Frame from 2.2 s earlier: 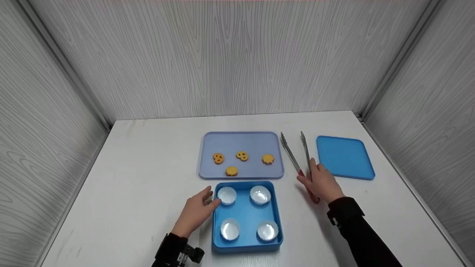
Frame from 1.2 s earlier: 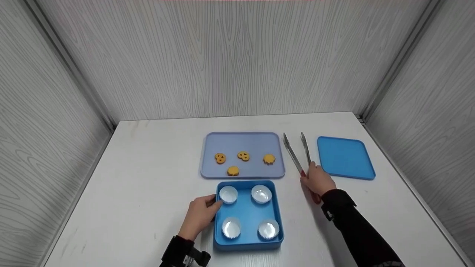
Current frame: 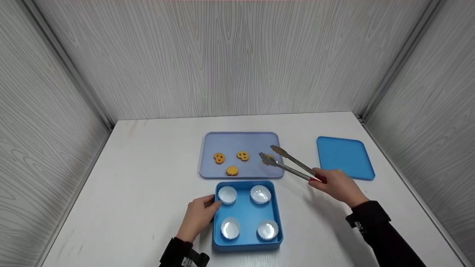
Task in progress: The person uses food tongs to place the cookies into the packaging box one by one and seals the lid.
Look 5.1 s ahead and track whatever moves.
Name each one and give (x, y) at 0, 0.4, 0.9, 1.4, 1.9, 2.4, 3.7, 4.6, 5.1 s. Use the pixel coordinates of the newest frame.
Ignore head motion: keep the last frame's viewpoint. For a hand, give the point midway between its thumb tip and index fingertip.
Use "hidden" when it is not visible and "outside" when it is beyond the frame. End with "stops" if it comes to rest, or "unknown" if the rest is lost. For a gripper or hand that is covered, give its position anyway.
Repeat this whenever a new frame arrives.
metal tongs with red handles: (294, 166) (292, 169) (293, 170) (294, 169) (294, 170) (296, 185) (290, 195) (291, 195) (293, 192)
plain scalloped yellow cookie: (269, 158) (269, 158) (269, 158) (269, 157) (266, 156) (263, 175) (260, 191) (260, 194) (259, 195)
right hand: (307, 178) (307, 182) (305, 181) (306, 182) (311, 182) (316, 191) (312, 201) (310, 199) (310, 196)

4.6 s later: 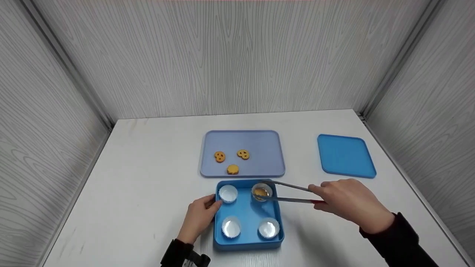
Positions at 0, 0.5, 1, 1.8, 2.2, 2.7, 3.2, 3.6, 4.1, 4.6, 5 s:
metal tongs with red handles: (292, 193) (294, 190) (291, 181) (280, 167) (273, 166) (271, 165) (270, 163) (270, 163) (271, 163) (273, 163) (270, 174)
chocolate chip cookie: (243, 154) (243, 154) (243, 154) (243, 154) (243, 154) (243, 154) (243, 153) (244, 153) (245, 153) (243, 151) (236, 162)
right hand: (312, 197) (311, 195) (308, 186) (298, 178) (287, 176) (283, 175) (280, 173) (280, 172) (281, 172) (286, 173) (287, 180)

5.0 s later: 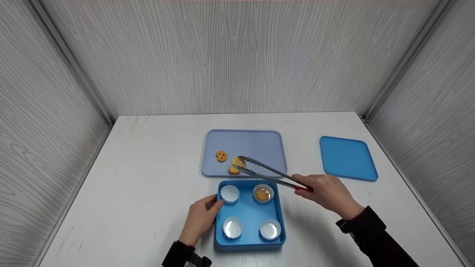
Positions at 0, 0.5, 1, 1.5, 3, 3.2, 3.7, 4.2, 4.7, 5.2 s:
metal tongs with red handles: (273, 175) (271, 192) (267, 195) (267, 195) (270, 190) (270, 184) (271, 173) (266, 174) (269, 167) (269, 166)
chocolate chip cookie: (239, 162) (233, 185) (230, 191) stops
plain scalloped yellow cookie: (234, 170) (234, 170) (234, 170) (234, 170) (234, 170) (234, 170) (234, 170) (234, 168) (241, 159) (242, 157)
right hand: (290, 182) (288, 196) (284, 200) (282, 200) (287, 192) (288, 187) (285, 181) (279, 180) (281, 176) (281, 175)

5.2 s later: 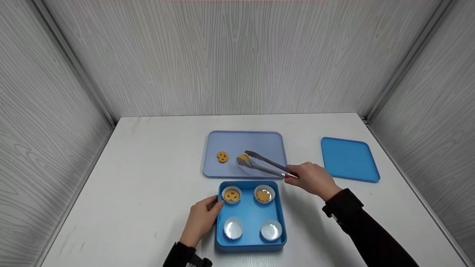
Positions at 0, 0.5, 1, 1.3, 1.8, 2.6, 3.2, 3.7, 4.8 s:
metal tongs with red handles: (270, 167) (269, 167) (270, 167) (273, 166) (275, 166) (290, 180) (301, 207) (303, 218) (303, 221)
right hand: (282, 176) (280, 177) (281, 177) (283, 176) (289, 178) (306, 189) (322, 210) (324, 221) (324, 225)

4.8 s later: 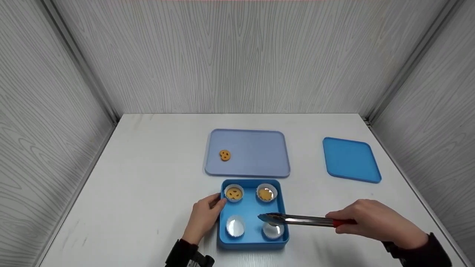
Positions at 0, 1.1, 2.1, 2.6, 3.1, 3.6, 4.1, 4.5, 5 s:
metal tongs with red handles: (305, 220) (308, 225) (310, 214) (307, 197) (295, 175) (275, 166) (263, 165) (258, 165) (255, 163)
right hand: (327, 224) (334, 229) (332, 217) (330, 202) (312, 183) (289, 176) (275, 175) (267, 173) (262, 170)

